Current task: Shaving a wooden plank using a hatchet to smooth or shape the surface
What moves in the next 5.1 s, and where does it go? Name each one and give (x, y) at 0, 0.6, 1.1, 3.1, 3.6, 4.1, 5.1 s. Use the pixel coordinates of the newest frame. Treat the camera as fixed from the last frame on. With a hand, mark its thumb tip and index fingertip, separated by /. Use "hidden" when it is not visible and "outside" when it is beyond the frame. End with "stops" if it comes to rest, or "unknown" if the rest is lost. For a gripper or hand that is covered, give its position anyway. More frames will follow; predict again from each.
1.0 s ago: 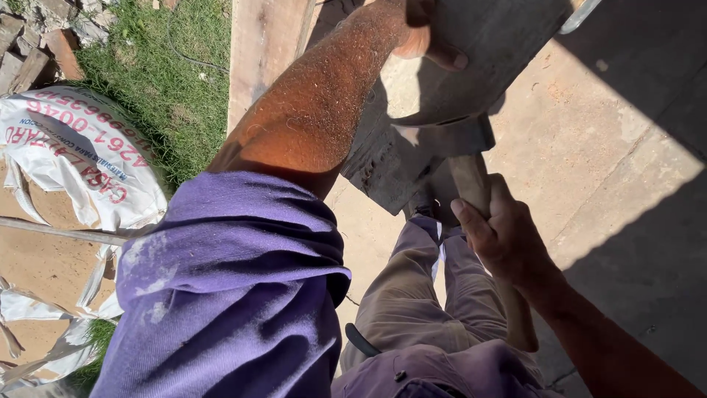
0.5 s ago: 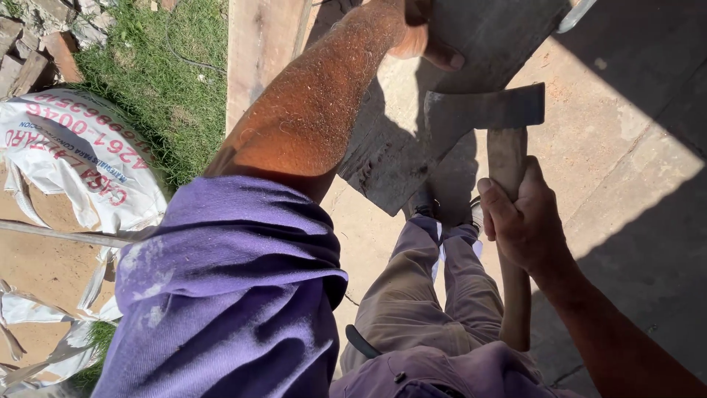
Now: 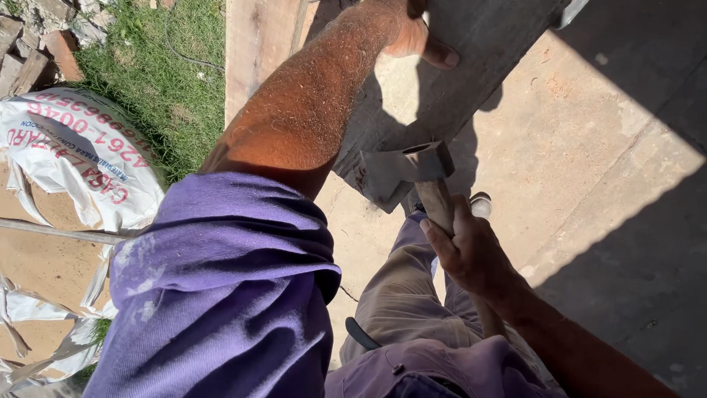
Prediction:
hatchet with wooden handle: (437, 206) (452, 174) (408, 202) (490, 152) (458, 226) (516, 213) (539, 195)
left hand: (451, 67)/(430, 13) (449, 70)/(414, 4) (450, 73)/(410, 6) (432, 52)/outside (412, 59)/(383, 36) (359, 161)/(349, 174) (338, 190)/(344, 208)
right hand: (434, 220)/(449, 218) (425, 199)/(440, 202) (406, 215)/(416, 217) (449, 179)/(456, 180) (449, 257)/(463, 255) (500, 240)/(523, 256) (518, 215)/(532, 223)

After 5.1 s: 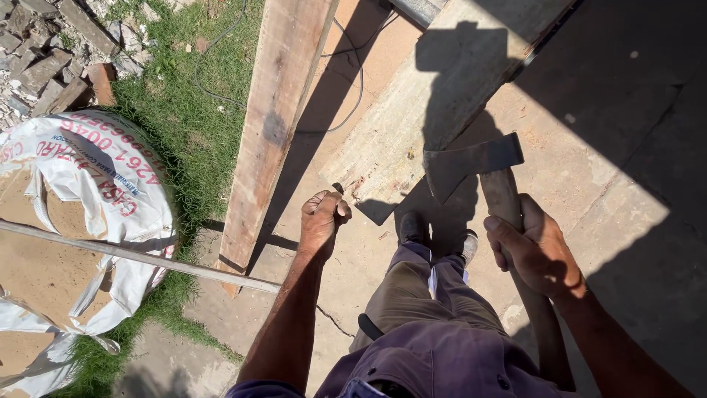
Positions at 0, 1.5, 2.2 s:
hatchet with wooden handle: (503, 205) (499, 156) (466, 199)
left hand: (338, 199)/(342, 213) (361, 130)/(356, 137) (361, 133)/(358, 142)
right hand: (486, 221)/(498, 229) (492, 158)/(500, 163) (461, 210)/(477, 204)

